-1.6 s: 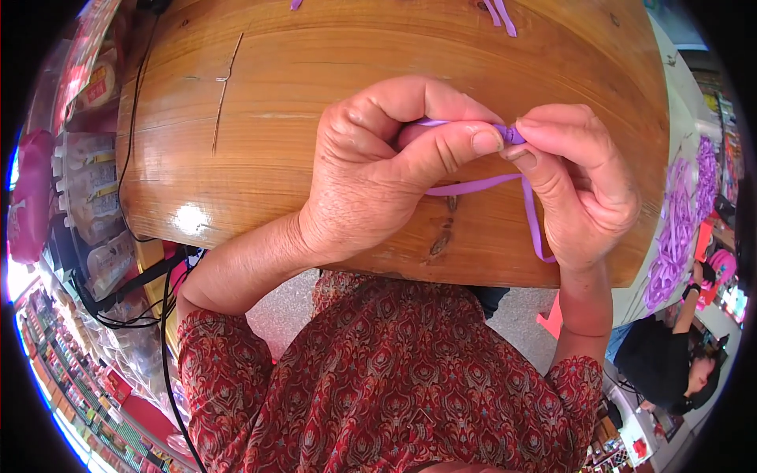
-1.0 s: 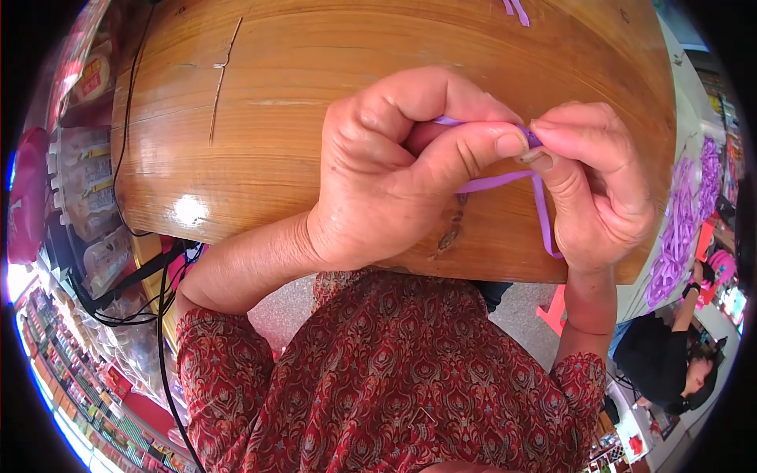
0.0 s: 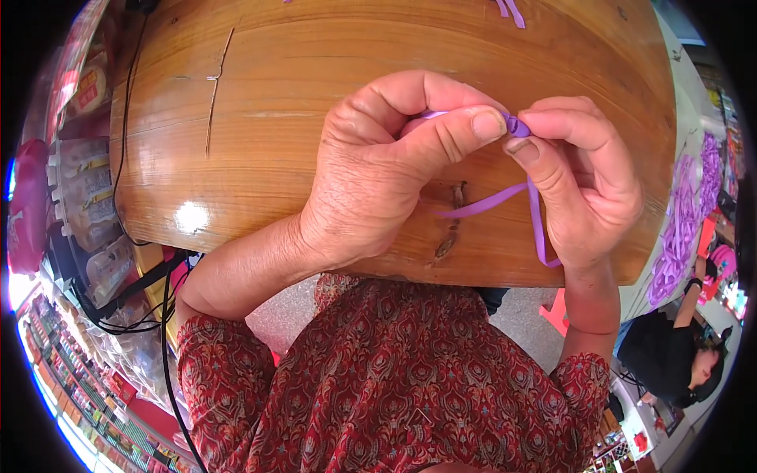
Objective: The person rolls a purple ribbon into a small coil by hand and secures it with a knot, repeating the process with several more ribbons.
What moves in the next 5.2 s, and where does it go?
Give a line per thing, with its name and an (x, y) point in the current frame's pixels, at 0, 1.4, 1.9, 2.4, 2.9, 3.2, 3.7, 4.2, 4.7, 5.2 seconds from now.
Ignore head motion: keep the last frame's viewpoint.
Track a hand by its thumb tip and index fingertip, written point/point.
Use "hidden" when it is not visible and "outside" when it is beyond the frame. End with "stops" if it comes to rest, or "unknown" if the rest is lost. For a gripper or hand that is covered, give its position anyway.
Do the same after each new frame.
purple ribbon with clasp: (516, 125) (520, 159) (534, 137) (522, 133) (524, 142) (528, 149) (532, 173) (547, 168) (528, 177) (530, 187)
left hand: (485, 113)/(494, 112) (489, 167)/(500, 156) (497, 136)/(505, 118) (490, 144)/(503, 130) (500, 150)/(512, 144) (502, 152)/(516, 146) (511, 185)/(522, 167) (517, 175)/(526, 148) (501, 201)/(521, 151) (497, 209)/(514, 164)
right hand: (520, 143)/(528, 120) (524, 176)/(538, 143) (532, 157)/(548, 111) (533, 149)/(544, 120) (534, 153)/(549, 132) (534, 159)/(550, 140) (536, 193)/(556, 162) (542, 183)/(566, 147) (532, 197)/(551, 165) (527, 217)/(548, 167)

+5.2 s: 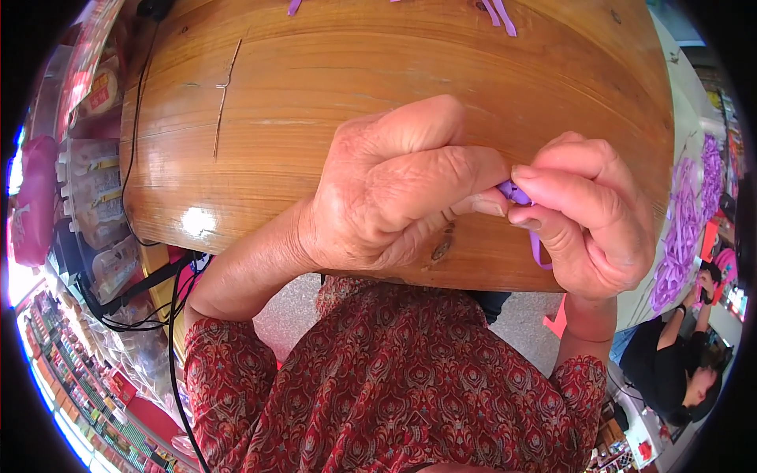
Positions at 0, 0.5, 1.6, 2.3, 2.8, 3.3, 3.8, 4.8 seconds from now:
purple ribbon with clasp: (515, 193) (514, 197) (528, 222) (522, 164) (510, 150) (499, 148) (511, 142) (504, 150)
left hand: (485, 215)/(500, 172) (493, 226)/(504, 176) (524, 230)/(514, 230) (506, 204)/(511, 172) (493, 173)/(491, 152) (481, 160)/(492, 133) (484, 150)/(481, 87) (483, 158)/(488, 139)
right hand: (511, 221)/(529, 174) (516, 211)/(530, 180) (525, 249)/(529, 202) (526, 211)/(530, 126) (522, 190)/(524, 120) (518, 155)/(520, 140) (525, 155)/(526, 136) (502, 165)/(512, 139)

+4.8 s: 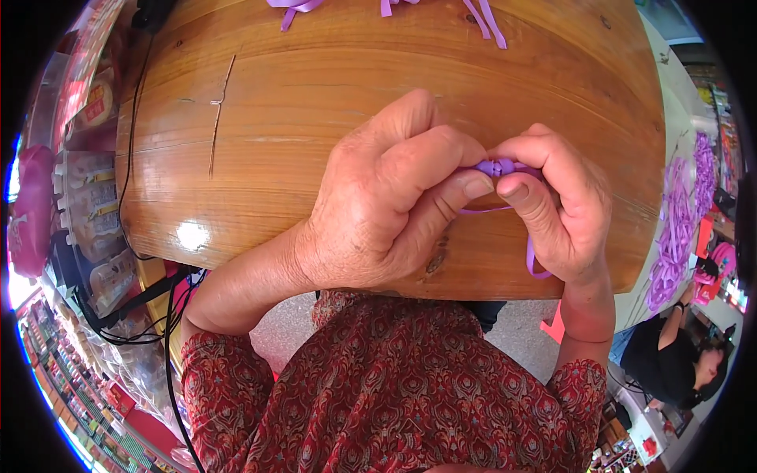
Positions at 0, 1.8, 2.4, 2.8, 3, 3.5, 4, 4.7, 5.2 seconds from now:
purple ribbon with clasp: (496, 168) (523, 277) (517, 256) (513, 266) (507, 254) (491, 222) (506, 234) (505, 172) (542, 138)
left hand: (475, 176)/(480, 158) (463, 287)/(473, 259) (482, 301)/(482, 248) (464, 291)/(474, 251) (473, 299)/(474, 263) (481, 295)/(492, 267) (490, 264)/(489, 231) (468, 190)/(473, 183) (410, 108)/(414, 112)
right hand: (493, 184)/(504, 157) (510, 319)/(525, 265) (519, 265)/(518, 256) (497, 294)/(507, 266) (502, 312)/(513, 274) (498, 298)/(506, 290) (575, 209)/(505, 258) (560, 133)/(539, 180) (595, 110)/(579, 159)

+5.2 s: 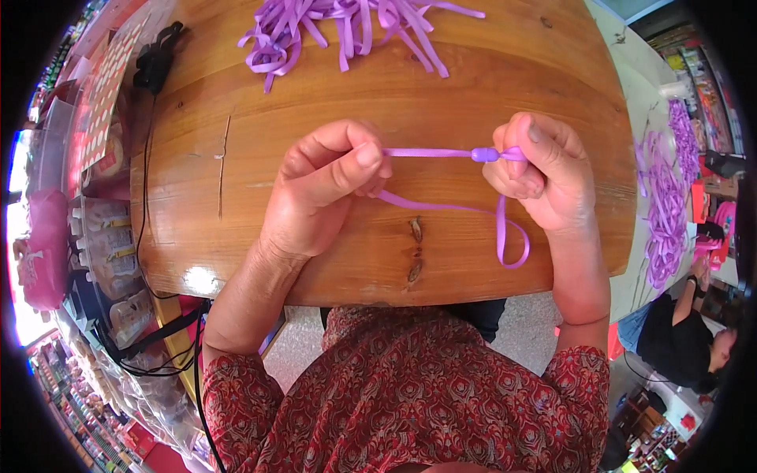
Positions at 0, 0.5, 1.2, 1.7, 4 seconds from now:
purple ribbon with clasp: (484, 155) (493, 107) (658, 234) hidden hidden
left hand: (372, 153)/(377, 155) (375, 125)/(378, 108) (378, 135)/(377, 131) (399, 132)/(390, 132) (622, 181)/(630, 112)
right hand: (531, 118)/(525, 165) (535, 99)/(521, 118) (728, 204)/(725, 188) (632, 114)/(635, 100) unknown

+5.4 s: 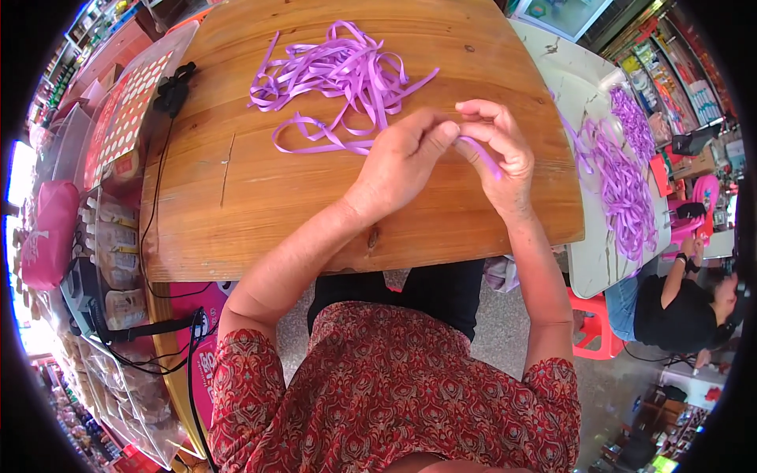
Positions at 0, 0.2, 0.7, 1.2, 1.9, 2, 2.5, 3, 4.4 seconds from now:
purple ribbon with small bead: (461, 138) (457, 135) (448, 141) (446, 149) (448, 147) (444, 148) (423, 153) (442, 148) (437, 147)
left hand: (451, 129)/(452, 127) (449, 140)/(448, 142) (443, 143)/(450, 148) (437, 142)/(443, 149) (446, 153)/(448, 145) (442, 152)/(446, 147) (442, 155)/(442, 147) (437, 146)/(442, 150) (438, 149)/(435, 151)
right hand: (456, 142)/(454, 128) (478, 134)/(474, 119) (480, 144)/(475, 114) (468, 166)/(465, 153) (456, 165)/(448, 145) (453, 163)/(445, 144) (449, 158)/(443, 141) (451, 162)/(448, 137) (454, 150)/(451, 132)

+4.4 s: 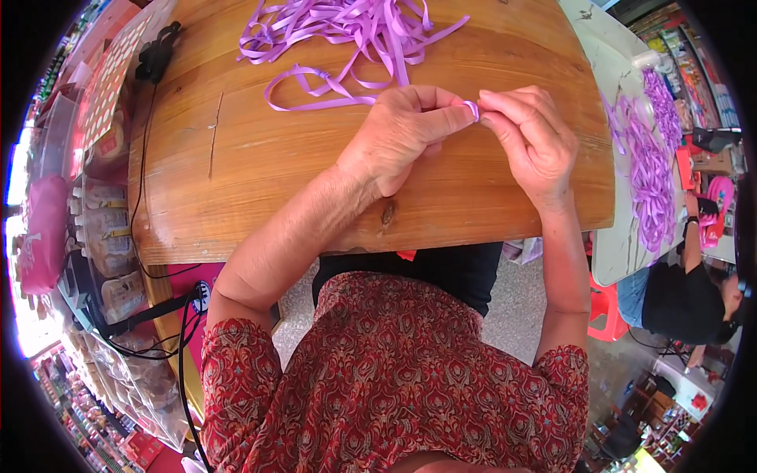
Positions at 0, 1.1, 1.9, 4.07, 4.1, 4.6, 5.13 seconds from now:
purple ribbon with small bead: (471, 110) (473, 108) (474, 103) (480, 122) (481, 120) (480, 125) (484, 129)
left hand: (474, 112)/(468, 113) (464, 105)/(471, 105) (462, 99)/(467, 106) (473, 120)/(472, 117) (472, 118)/(470, 115) (466, 118)/(465, 115) (479, 128)/(478, 126)
right hand: (490, 114)/(490, 94) (491, 115)/(486, 118) (484, 116)/(489, 107) (512, 146)/(519, 122) (511, 146)/(520, 117) (503, 145)/(510, 111) (516, 144)/(520, 135)

